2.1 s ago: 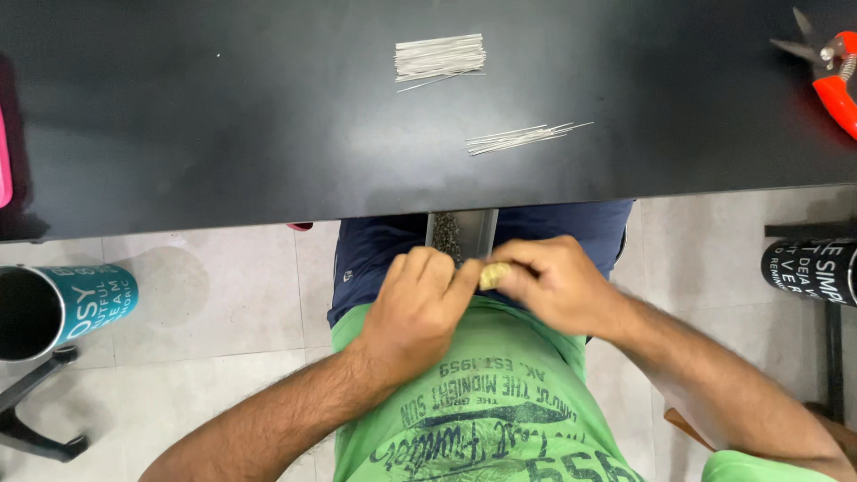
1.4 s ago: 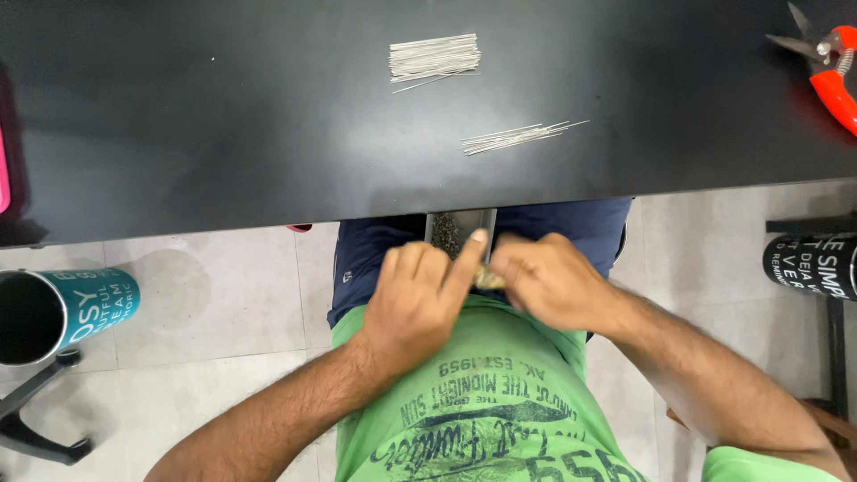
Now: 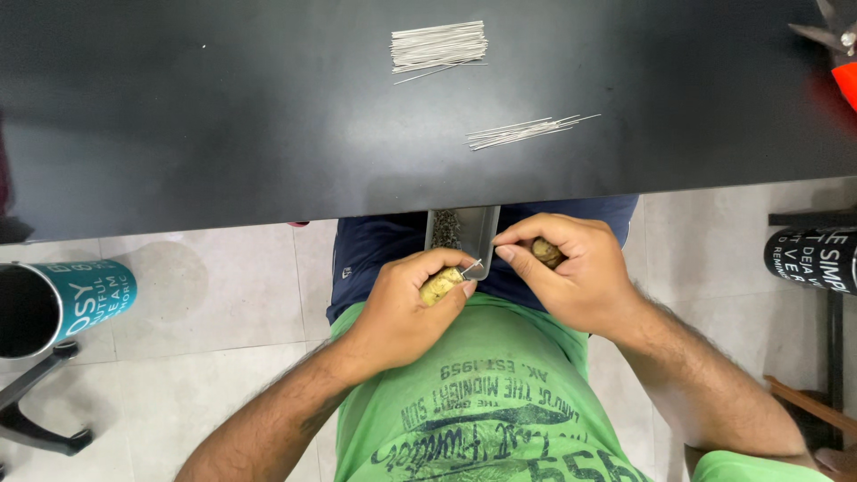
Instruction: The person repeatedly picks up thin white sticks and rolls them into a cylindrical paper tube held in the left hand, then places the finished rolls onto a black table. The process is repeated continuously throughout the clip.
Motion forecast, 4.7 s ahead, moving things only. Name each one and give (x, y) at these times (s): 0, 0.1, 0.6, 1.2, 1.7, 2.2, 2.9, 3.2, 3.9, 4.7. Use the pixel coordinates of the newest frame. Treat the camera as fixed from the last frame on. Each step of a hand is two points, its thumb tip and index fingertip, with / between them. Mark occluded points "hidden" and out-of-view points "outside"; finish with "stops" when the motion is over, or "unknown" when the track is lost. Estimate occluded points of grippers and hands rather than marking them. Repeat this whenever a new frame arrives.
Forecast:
yellow-handled winding tool with metal pin: (441, 285) (442, 283) (446, 263) (440, 327) (446, 318) (439, 287) (457, 295) (472, 291) hidden hidden
short yellow cylindrical handle: (545, 252) (543, 252) (570, 130) (562, 219) (556, 293) (530, 285) (506, 302) (507, 298) (488, 276) (493, 273)
thin silver wire: hidden hidden (502, 139) (492, 319) (481, 315) (468, 280) (477, 270) (481, 266) (472, 294) (476, 285)
left hand: (470, 283)/(477, 264) (469, 283)/(476, 262) (462, 267)/(470, 237) (459, 347)/(481, 311) (465, 334)/(486, 313) (461, 299)/(467, 270) (478, 312)/(478, 280) (476, 308)/(494, 290) (453, 270)/(469, 257) (461, 272)/(477, 263)
right hand: (509, 249)/(505, 248) (504, 250)/(500, 250) (539, 136)/(536, 129) (533, 277)/(519, 299) (510, 314)/(510, 296) (529, 315)/(550, 280) (513, 287)/(538, 308) (514, 264)/(541, 314) (495, 286)/(499, 269) (495, 255)/(504, 284)

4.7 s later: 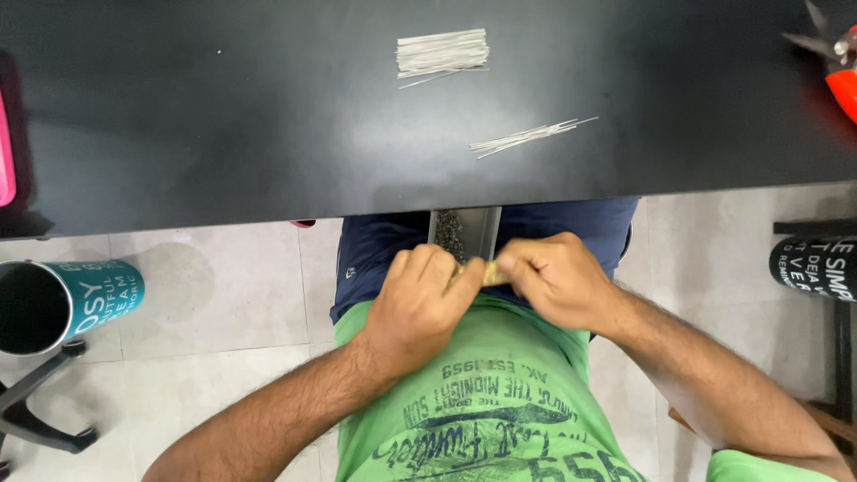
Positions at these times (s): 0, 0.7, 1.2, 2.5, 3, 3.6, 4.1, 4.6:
yellow-handled winding tool with metal pin: hidden (460, 288) (450, 259) (442, 306) (443, 283) (457, 294) hidden hidden
short yellow cylindrical handle: (494, 273) (522, 252) (574, 151) (564, 242) (522, 275) (505, 300) (496, 283) (493, 273)
thin silver wire: hidden hidden hidden (494, 282) (472, 276) (486, 295) (482, 291) (477, 287)
left hand: (462, 270)/(478, 262) (478, 285)/(476, 255) (468, 261)/(462, 205) (461, 322)/(475, 297) (468, 296)/(470, 268) (479, 308)/(478, 276) (463, 280)/(482, 262) (458, 271)/(473, 259)
right hand: (496, 255)/(504, 284) (520, 260)/(516, 235) (537, 156)/(533, 129) (525, 271)/(508, 233) (519, 295)/(536, 269) (513, 271)/(534, 307) (508, 288)/(506, 278) (499, 281)/(506, 263)

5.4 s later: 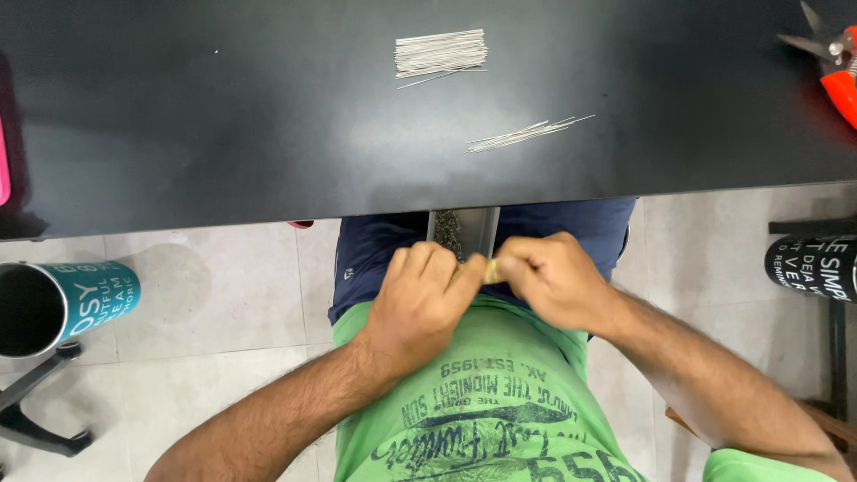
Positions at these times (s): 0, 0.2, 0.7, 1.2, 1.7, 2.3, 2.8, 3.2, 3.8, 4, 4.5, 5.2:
yellow-handled winding tool with metal pin: hidden hidden (464, 285) (449, 262) (436, 286) (440, 316) (432, 283) (441, 282) (470, 297) (466, 286) hidden hidden
short yellow cylindrical handle: (493, 270) (491, 267) (521, 250) (567, 133) (581, 150) (554, 208) (530, 258) (515, 274) (505, 296) (503, 290) (496, 284) (490, 265)
thin silver wire: hidden hidden hidden hidden hidden (481, 310) (465, 263) (471, 272) (481, 288) (474, 264) hidden hidden
left hand: (463, 270)/(480, 259) (454, 261)/(476, 241) (480, 284)/(477, 256) (462, 268)/(465, 224) (447, 291)/(454, 252) (453, 333)/(472, 303) (452, 293)/(456, 268) (468, 295)/(473, 267) (470, 303)/(470, 297) (471, 304)/(486, 284) (459, 282)/(482, 266) (455, 261)/(468, 251)
right hand: (495, 255)/(508, 287) (487, 279)/(493, 252) (525, 253)/(513, 227) (534, 136)/(529, 117) (533, 153)/(536, 146) (508, 288)/(511, 298) (524, 273)/(523, 250) (513, 296)/(529, 266) (503, 253)/(534, 326) (506, 243)/(513, 315) (500, 252)/(511, 302) (491, 275)/(494, 253)

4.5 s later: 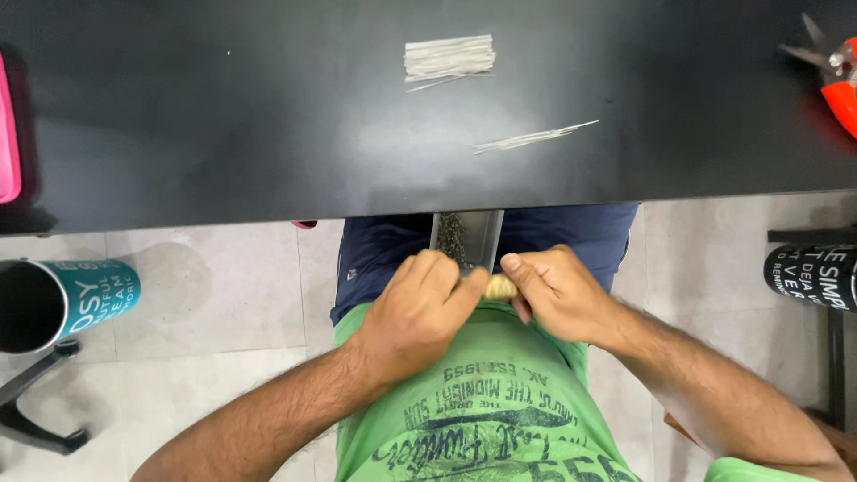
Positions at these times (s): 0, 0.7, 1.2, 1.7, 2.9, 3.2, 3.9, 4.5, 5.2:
yellow-handled winding tool with metal pin: hidden hidden hidden (465, 287) (441, 307) (447, 320) (435, 278) (455, 292) hidden
short yellow cylindrical handle: (501, 287) (495, 268) (493, 267) (522, 252) (581, 247) (566, 256) (530, 276) (503, 297) (495, 282)
thin silver wire: hidden hidden hidden hidden (505, 274) (493, 307) (467, 266) hidden hidden
left hand: (466, 284)/(488, 269) (461, 263)/(474, 253) (459, 262)/(480, 240) (482, 284)/(475, 254) (453, 317)/(471, 280) (463, 342)/(484, 303) (459, 288)/(463, 259) (482, 306)/(485, 277) (466, 279)/(482, 262)
right hand: (506, 255)/(516, 305) (496, 278)/(500, 255) (490, 278)/(495, 256) (521, 258)/(513, 233) (524, 255)/(525, 255) (513, 287)/(504, 288) (530, 305)/(545, 278) (524, 303)/(518, 307) (511, 290)/(509, 280)

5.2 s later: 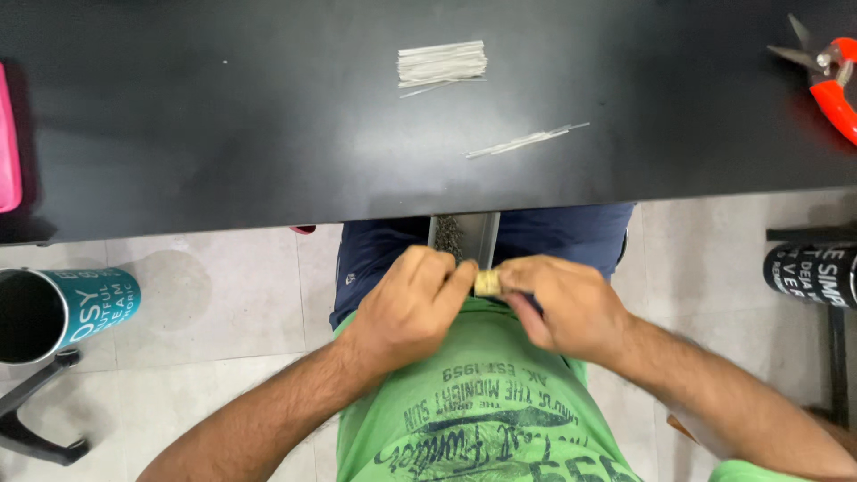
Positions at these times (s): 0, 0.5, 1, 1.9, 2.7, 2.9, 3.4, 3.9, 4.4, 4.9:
yellow-handled winding tool with metal pin: hidden hidden hidden (459, 286) (438, 279) (434, 285) (423, 288) (436, 302) (437, 320) (438, 306)
short yellow cylindrical handle: (490, 283) (490, 270) (488, 267) (507, 260) (562, 130) (568, 134) (515, 272) (558, 280) (551, 276) (543, 273)
thin silver wire: hidden (473, 293) (469, 282) (480, 273) hidden hidden hidden hidden hidden hidden
thin silver wire: hidden hidden hidden hidden hidden (494, 141) (492, 200) (490, 267) (494, 294) (466, 301)
left hand: (461, 280)/(477, 263) (457, 265)/(470, 251) (449, 262)/(472, 239) (482, 288)/(468, 249) (463, 286)/(463, 252) (452, 288)/(455, 246) (481, 280)/(474, 269) (452, 314)/(461, 251) (461, 341)/(467, 315) (460, 323)/(467, 295)
right hand: (506, 290)/(504, 281) (495, 279)/(499, 260) (492, 277)/(499, 257) (503, 264)/(501, 243) (530, 129)/(533, 128) (529, 138)/(533, 132) (470, 278)/(469, 279) (512, 259)/(507, 255) (496, 304)/(495, 318) (510, 288)/(494, 254)

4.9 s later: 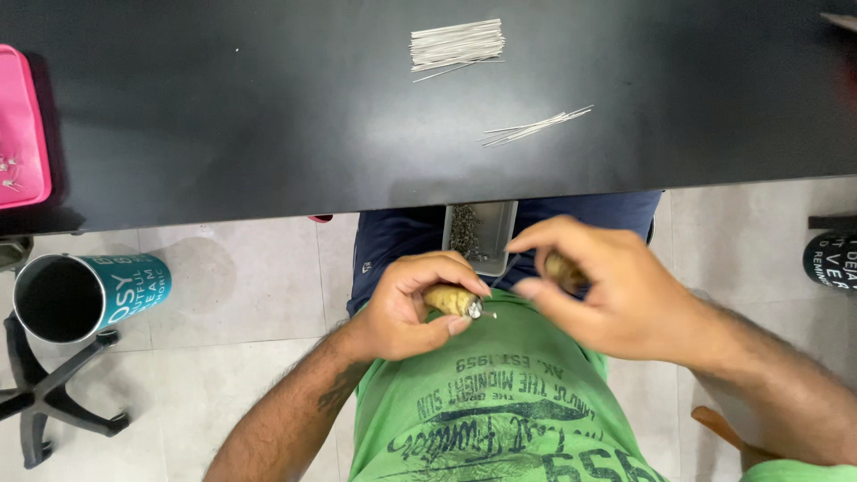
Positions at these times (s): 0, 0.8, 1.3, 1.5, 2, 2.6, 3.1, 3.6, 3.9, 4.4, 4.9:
yellow-handled winding tool with metal pin: (453, 301) (457, 284) (472, 293) hidden hidden hidden hidden (479, 280) (465, 279) (445, 278) (444, 284)
short yellow cylindrical handle: (562, 269) (519, 283) (521, 294) (515, 293) (509, 275) (505, 267) (507, 265) (536, 250) (595, 216) (604, 181) (613, 144)
thin silver wire: (482, 297) (489, 278) (493, 282) (492, 282) (490, 282) (487, 282) (492, 276) (498, 269) hidden hidden hidden
left hand: (476, 320)/(483, 291) (479, 297)/(484, 271) (483, 306)/(487, 299) (487, 294)/(503, 274) (480, 275)/(490, 262) (470, 266)/(483, 255) (473, 260)/(493, 244) (495, 279)/(491, 252) (474, 242)/(475, 226) (470, 277)/(469, 252) (455, 291)/(462, 255)
right hand: (527, 284)/(511, 250) (535, 294)/(534, 294) (520, 252)/(548, 323) (509, 324)/(502, 257) (503, 307)/(497, 257) (510, 276)/(513, 253) (507, 279)/(512, 250) (535, 257)/(531, 229) (580, 230)/(552, 205) (561, 131)/(552, 129) (560, 137)/(562, 140)

